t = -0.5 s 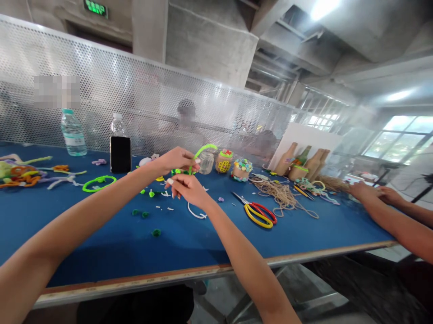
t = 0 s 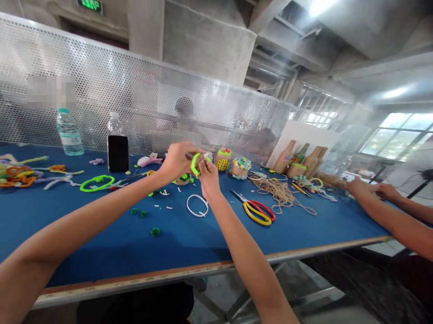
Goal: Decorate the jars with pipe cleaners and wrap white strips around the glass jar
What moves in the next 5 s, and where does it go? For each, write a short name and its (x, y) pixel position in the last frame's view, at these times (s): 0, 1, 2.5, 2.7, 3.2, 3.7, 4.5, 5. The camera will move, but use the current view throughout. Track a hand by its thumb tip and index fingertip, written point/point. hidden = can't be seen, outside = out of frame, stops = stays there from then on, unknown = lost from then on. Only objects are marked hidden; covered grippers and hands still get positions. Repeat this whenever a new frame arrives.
lime green pipe cleaner: (195, 163) (217, 164) (204, 175) (194, 176) (191, 175) (197, 166) (199, 177) (197, 165)
left hand: (204, 154)/(204, 156) (205, 181)/(208, 178) (203, 175)/(202, 174) (195, 172)/(196, 177) (194, 167)/(194, 170) (201, 170)/(203, 169) (198, 168)/(202, 167) (202, 171)/(207, 167)
right hand: (196, 158)/(194, 163) (218, 159)/(216, 147) (197, 171)/(192, 180) (187, 183)/(183, 190) (180, 181)/(181, 186) (192, 171)/(188, 177) (194, 172)/(195, 172) (183, 176)/(180, 173)

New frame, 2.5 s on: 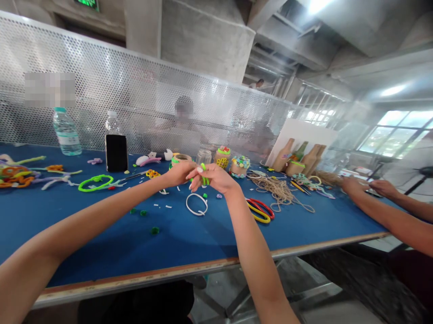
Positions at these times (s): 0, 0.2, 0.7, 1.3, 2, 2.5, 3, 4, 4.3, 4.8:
lime green pipe cleaner: (204, 174) (193, 175) (190, 173) (196, 165) (198, 175) (196, 164) (202, 173) (201, 157) (197, 172) (191, 178)
left hand: (202, 174)/(201, 173) (194, 171)/(195, 175) (193, 166)/(193, 169) (200, 168)/(203, 167) (197, 166)/(201, 166) (201, 170)/(206, 166) (200, 166)/(198, 170) (191, 152)/(191, 156) (189, 157)/(195, 154) (188, 165)/(191, 165)
right hand: (196, 170)/(191, 179) (186, 182)/(182, 189) (180, 180)/(181, 185) (191, 170)/(187, 176) (193, 170)/(194, 171) (182, 175)/(179, 172) (200, 156)/(191, 153) (220, 149)/(215, 150) (201, 159)/(201, 158) (197, 164)/(196, 164)

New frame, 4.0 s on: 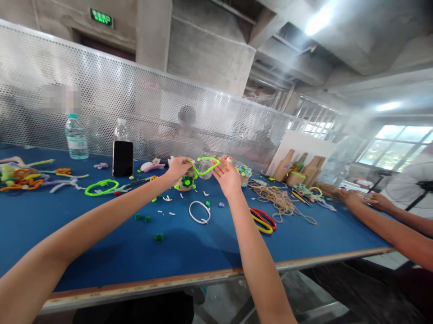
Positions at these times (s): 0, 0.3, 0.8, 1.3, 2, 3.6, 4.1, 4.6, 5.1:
lime green pipe cleaner: (206, 166) (202, 180) (196, 186) (161, 206) (159, 195) hidden hidden (153, 157) (153, 140)
black smartphone: (122, 158) (122, 158) (122, 158) (122, 158) (122, 158) (132, 146) (133, 150) (126, 152) (122, 156)
left hand: (197, 161)/(197, 164) (195, 165)/(201, 163) (194, 173)/(197, 173) (158, 190)/(165, 188) (145, 178)/(144, 169) (144, 147)/(126, 135) (146, 150)/(128, 138) (139, 151)/(120, 141) (134, 157)/(117, 144)
right hand: (226, 159)/(220, 159) (207, 167)/(207, 166) (203, 172)/(202, 172) (176, 196)/(179, 199) (168, 191)/(174, 197) (127, 164)/(128, 160) (131, 165)/(131, 163) (141, 162)/(142, 163) (157, 140)/(155, 139)

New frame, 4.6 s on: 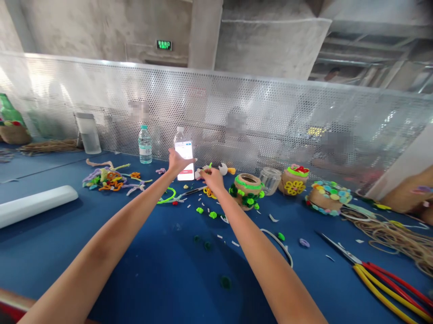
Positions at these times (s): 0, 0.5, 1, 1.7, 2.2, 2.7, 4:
lime green pipe cleaner: (210, 167) (215, 149) (212, 141) (208, 144) (216, 153) (212, 163) (238, 145)
left hand: (195, 159)/(179, 149) (190, 165)/(175, 151) (214, 139)/(216, 146) (191, 125)/(193, 119) (213, 143)/(215, 130) (218, 149)/(214, 150) (247, 161)/(241, 163)
right hand: (198, 171)/(198, 172) (222, 148)/(220, 148) (227, 145)/(224, 143) (235, 148)/(232, 145) (228, 148)/(223, 148) (217, 155)/(219, 158) (246, 136)/(239, 135)

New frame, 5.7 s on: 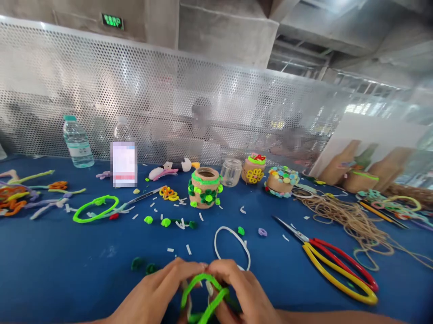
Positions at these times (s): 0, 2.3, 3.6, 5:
lime green pipe cleaner: (204, 297) (201, 314) stops
right hand: (220, 295)/(204, 272) (227, 146)/(212, 156) (213, 186)/(211, 182) (212, 188)/(207, 183)

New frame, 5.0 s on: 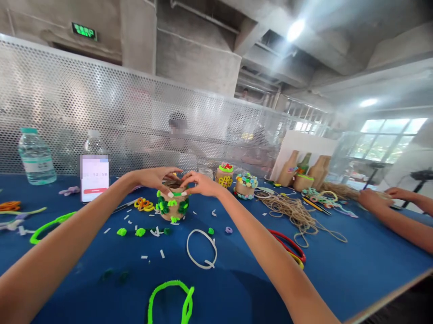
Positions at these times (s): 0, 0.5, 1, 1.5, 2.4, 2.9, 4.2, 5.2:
left hand: (171, 196)/(185, 171) (174, 197)/(186, 176) (171, 198)/(184, 175) (171, 196)/(182, 180) (164, 190)/(176, 166) (169, 194)/(183, 178) (173, 200)/(182, 178) (173, 201)/(184, 178)
right hand: (183, 194)/(179, 190) (180, 195)/(179, 192) (187, 195)/(178, 183) (179, 197)/(178, 190) (180, 201)/(176, 181) (175, 201)/(173, 185) (177, 201)/(175, 177) (179, 200)/(179, 183)

